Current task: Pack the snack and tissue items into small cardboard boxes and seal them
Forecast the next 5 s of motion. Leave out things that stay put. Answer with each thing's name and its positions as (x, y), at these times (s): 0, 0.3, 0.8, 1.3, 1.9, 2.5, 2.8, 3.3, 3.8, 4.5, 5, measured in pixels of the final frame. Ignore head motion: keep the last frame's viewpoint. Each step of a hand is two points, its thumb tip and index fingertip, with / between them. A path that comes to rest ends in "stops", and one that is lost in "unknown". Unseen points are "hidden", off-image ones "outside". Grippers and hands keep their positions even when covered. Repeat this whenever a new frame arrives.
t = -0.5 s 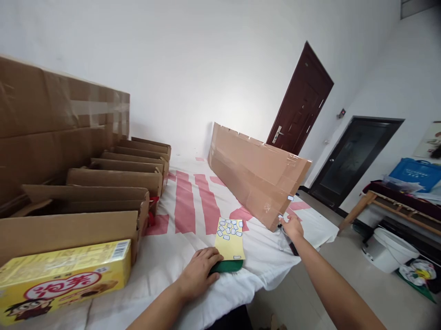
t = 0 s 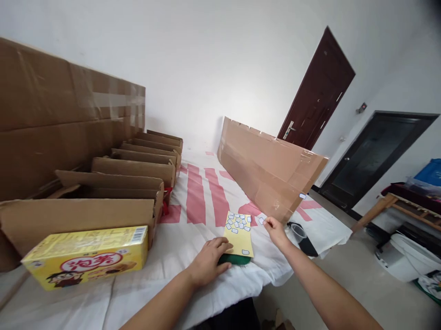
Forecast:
small blue-edged white label: (262, 218) (227, 238) (222, 240) (241, 223) (243, 235) stops
small blue-edged white label: (303, 196) (303, 196) (303, 196) (303, 196) (303, 196) (303, 196) (303, 196) (304, 196) (303, 196) (252, 223) (227, 229)
left hand: (228, 264)/(234, 248) (225, 240)/(224, 237) (223, 236)/(220, 240) (227, 253)/(229, 241) (226, 264)/(232, 254) stops
right hand: (265, 222)/(265, 227) (232, 238)/(232, 242) (229, 243)/(227, 244) (241, 225)/(242, 230) (244, 235)/(246, 235) (241, 227)/(234, 221) (272, 210)/(271, 210) (304, 197)/(306, 202) (303, 195)/(307, 199) (247, 230)/(251, 229) (226, 237)/(227, 233)

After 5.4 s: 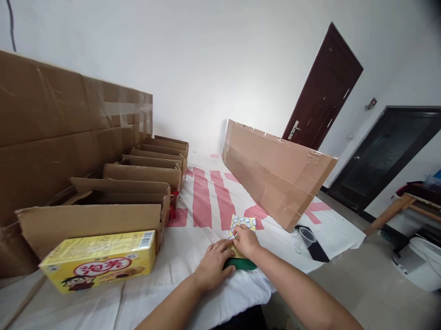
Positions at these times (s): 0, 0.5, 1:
small blue-edged white label: (232, 237) (245, 221) (254, 221)
right hand: (235, 240)/(233, 237) (246, 227)/(243, 226) (251, 214)/(250, 215)

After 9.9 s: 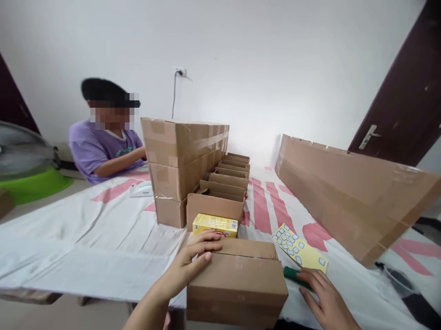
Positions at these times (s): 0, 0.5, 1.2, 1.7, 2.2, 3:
green utility knife: (294, 276) (296, 256) (216, 252) (294, 248) (299, 286) hidden
small cardboard box: (236, 278) (223, 279) (214, 289) (226, 282) (225, 283) (219, 281)
left hand: (211, 254)/(221, 248) (201, 259)/(209, 253) (199, 258)/(207, 244) (199, 255)/(208, 246) (201, 255)/(211, 249) (201, 254)/(210, 250)
right hand: (303, 293)/(297, 282) (300, 254)/(294, 244) (236, 250)/(215, 244) (304, 251)/(290, 241) (281, 251)/(282, 251) (257, 272)/(254, 278)

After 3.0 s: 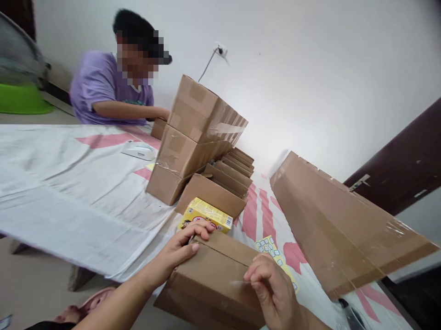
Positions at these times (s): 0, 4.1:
right hand: (261, 282)/(255, 287) (294, 197)/(289, 202)

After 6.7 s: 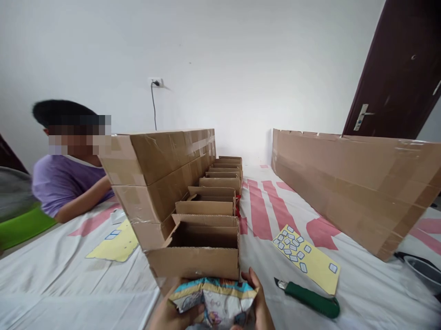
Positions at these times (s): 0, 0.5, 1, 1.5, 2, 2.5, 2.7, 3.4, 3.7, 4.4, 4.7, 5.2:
colorful cartoon snack bag: (214, 301) (226, 267) (203, 265) (245, 269) (238, 272) (236, 274) (235, 275) (230, 277) (228, 278) stops
small blue-edged white label: hidden hidden hidden (174, 254) (174, 254) (169, 255) (166, 257) (162, 259) (162, 258) (164, 257) (173, 251) (140, 269)
left hand: (207, 301)/(203, 285) (217, 266)/(214, 253) (188, 257)/(172, 246) (217, 294)/(213, 258) (190, 253)/(193, 259) (192, 248)/(191, 241) (191, 248)/(190, 243) (186, 251)/(185, 241) (187, 251)/(186, 241) (189, 244)/(187, 248) (189, 239)/(192, 246) (172, 252)/(167, 259)
right hand: outside/(250, 269) (242, 305)/(258, 267) (238, 310)/(248, 272) (256, 259)/(279, 231) (246, 256)/(259, 229) (244, 258)/(258, 231) (244, 258)/(259, 231) (239, 261)/(253, 233) stops

